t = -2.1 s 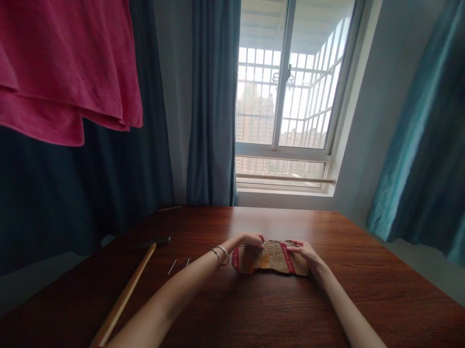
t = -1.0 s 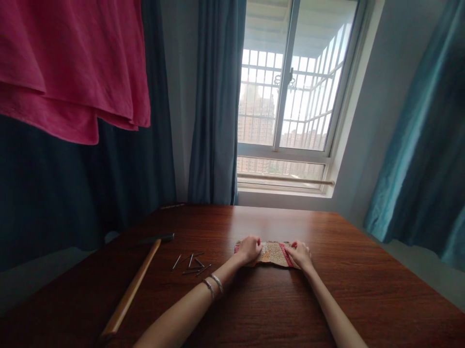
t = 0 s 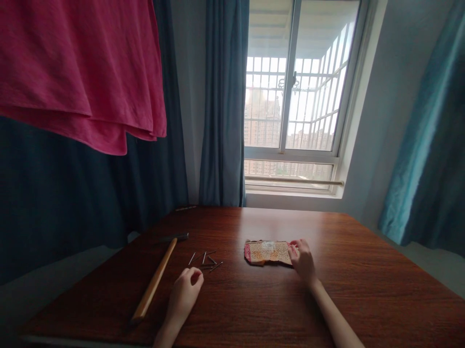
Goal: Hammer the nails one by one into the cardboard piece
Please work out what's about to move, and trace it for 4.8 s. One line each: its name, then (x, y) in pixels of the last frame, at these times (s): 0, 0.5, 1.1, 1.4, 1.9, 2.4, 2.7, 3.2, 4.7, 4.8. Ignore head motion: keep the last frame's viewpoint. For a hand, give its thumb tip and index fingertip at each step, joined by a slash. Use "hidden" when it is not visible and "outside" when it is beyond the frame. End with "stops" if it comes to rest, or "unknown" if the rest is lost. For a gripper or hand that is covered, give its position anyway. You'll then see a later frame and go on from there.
metal nail: (216, 266) (216, 266) (214, 267) (216, 270) (218, 272) (221, 272) (222, 274) (254, 252) (277, 241) (277, 241)
left hand: (201, 274)/(202, 277) (199, 283)/(199, 289) (200, 285)/(200, 291) (199, 285)/(200, 292) (199, 285)/(200, 292) (199, 285)/(200, 292) (200, 285)/(201, 292) (205, 277)/(205, 283) (268, 239)/(274, 238) (269, 238)/(275, 238)
right hand: (290, 247)/(289, 246) (225, 269)/(222, 270) (221, 269)/(223, 272) (224, 268)/(225, 270) (224, 269)/(224, 271) (228, 270)/(229, 272) (229, 272)/(230, 275) (256, 251)/(254, 252) (279, 239)/(278, 241) (279, 241)/(277, 242)

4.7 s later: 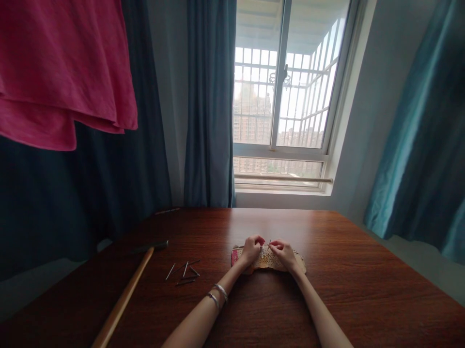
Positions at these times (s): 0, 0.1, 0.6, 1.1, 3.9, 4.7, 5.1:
wooden-handled hammer: (129, 291) (129, 291) (129, 291) (129, 291) (272, 268) (291, 277) (292, 277)
right hand: (271, 245)/(269, 247) (271, 246)/(269, 248) (271, 249)/(267, 249) (270, 251)/(267, 251) (269, 263)/(267, 275) (291, 276)/(283, 276) (290, 278)/(288, 263)

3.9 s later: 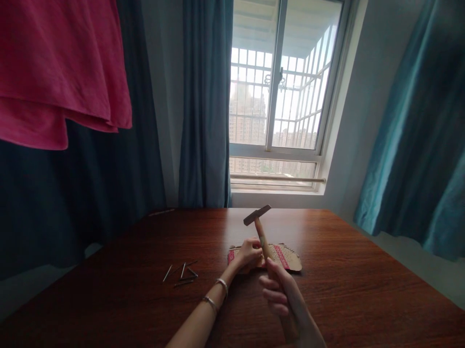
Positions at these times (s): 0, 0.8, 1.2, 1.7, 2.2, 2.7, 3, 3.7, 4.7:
wooden-handled hammer: (271, 266) (288, 273) stops
right hand: (269, 260)/(267, 271) (289, 272)/(281, 273) (289, 274)/(285, 260) stops

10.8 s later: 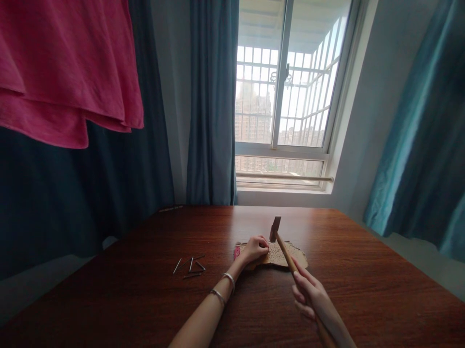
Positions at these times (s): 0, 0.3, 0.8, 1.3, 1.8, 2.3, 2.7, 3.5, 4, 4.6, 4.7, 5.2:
torn printed cardboard piece: (272, 254) (272, 254) (272, 254) (272, 254) (272, 254) (272, 254) (272, 254) (269, 254) (266, 252) (265, 249) stops
wooden-handled hammer: (294, 271) (293, 269) (295, 270) (292, 273) (293, 273) (293, 270) (293, 272) (334, 276) (327, 278) (326, 280) stops
metal nail: (269, 248) (269, 248) (269, 249) (269, 249) (269, 249) (268, 249) (268, 249) (267, 248) (265, 245) (263, 243) stops
left hand: (268, 249)/(270, 250) (268, 249)/(270, 249) (267, 249)/(270, 250) (268, 249)/(270, 249) (268, 249)/(270, 250) (268, 249)/(270, 250) (268, 249)/(270, 249) (265, 268)/(266, 239) (264, 265)/(263, 242) (263, 262)/(261, 239) (262, 260)/(260, 237) (261, 259)/(257, 233)
right hand: (294, 272)/(292, 258) (294, 270)/(290, 256) (295, 271)/(291, 257) (292, 271)/(289, 258) (292, 270)/(289, 258) (293, 269)/(290, 256) (294, 272)/(290, 259) (328, 274)/(329, 267) (326, 281)/(324, 272) (327, 282)/(326, 277) (324, 280)/(326, 279) (287, 246)/(282, 244)

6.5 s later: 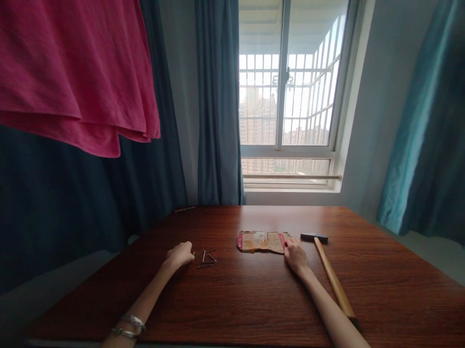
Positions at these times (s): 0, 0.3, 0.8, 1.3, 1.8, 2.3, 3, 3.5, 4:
metal nail: (193, 253) (191, 254) (210, 239) (267, 240) (272, 242) (276, 236) (269, 234) stops
left hand: (189, 257)/(190, 254) (187, 259)/(189, 254) (207, 240)/(207, 241) (267, 239)/(267, 241) (272, 242)/(272, 245) (264, 234)/(265, 231) (262, 236)/(266, 220) (263, 236)/(267, 223) (269, 234)/(269, 232)
right hand: (288, 247)/(284, 245) (287, 247)/(284, 245) (288, 246)/(283, 245) (275, 241)/(271, 240) (274, 240)/(271, 240) (277, 235)/(275, 235) (273, 232)/(270, 231) (271, 233)/(269, 232) (270, 234)/(268, 234)

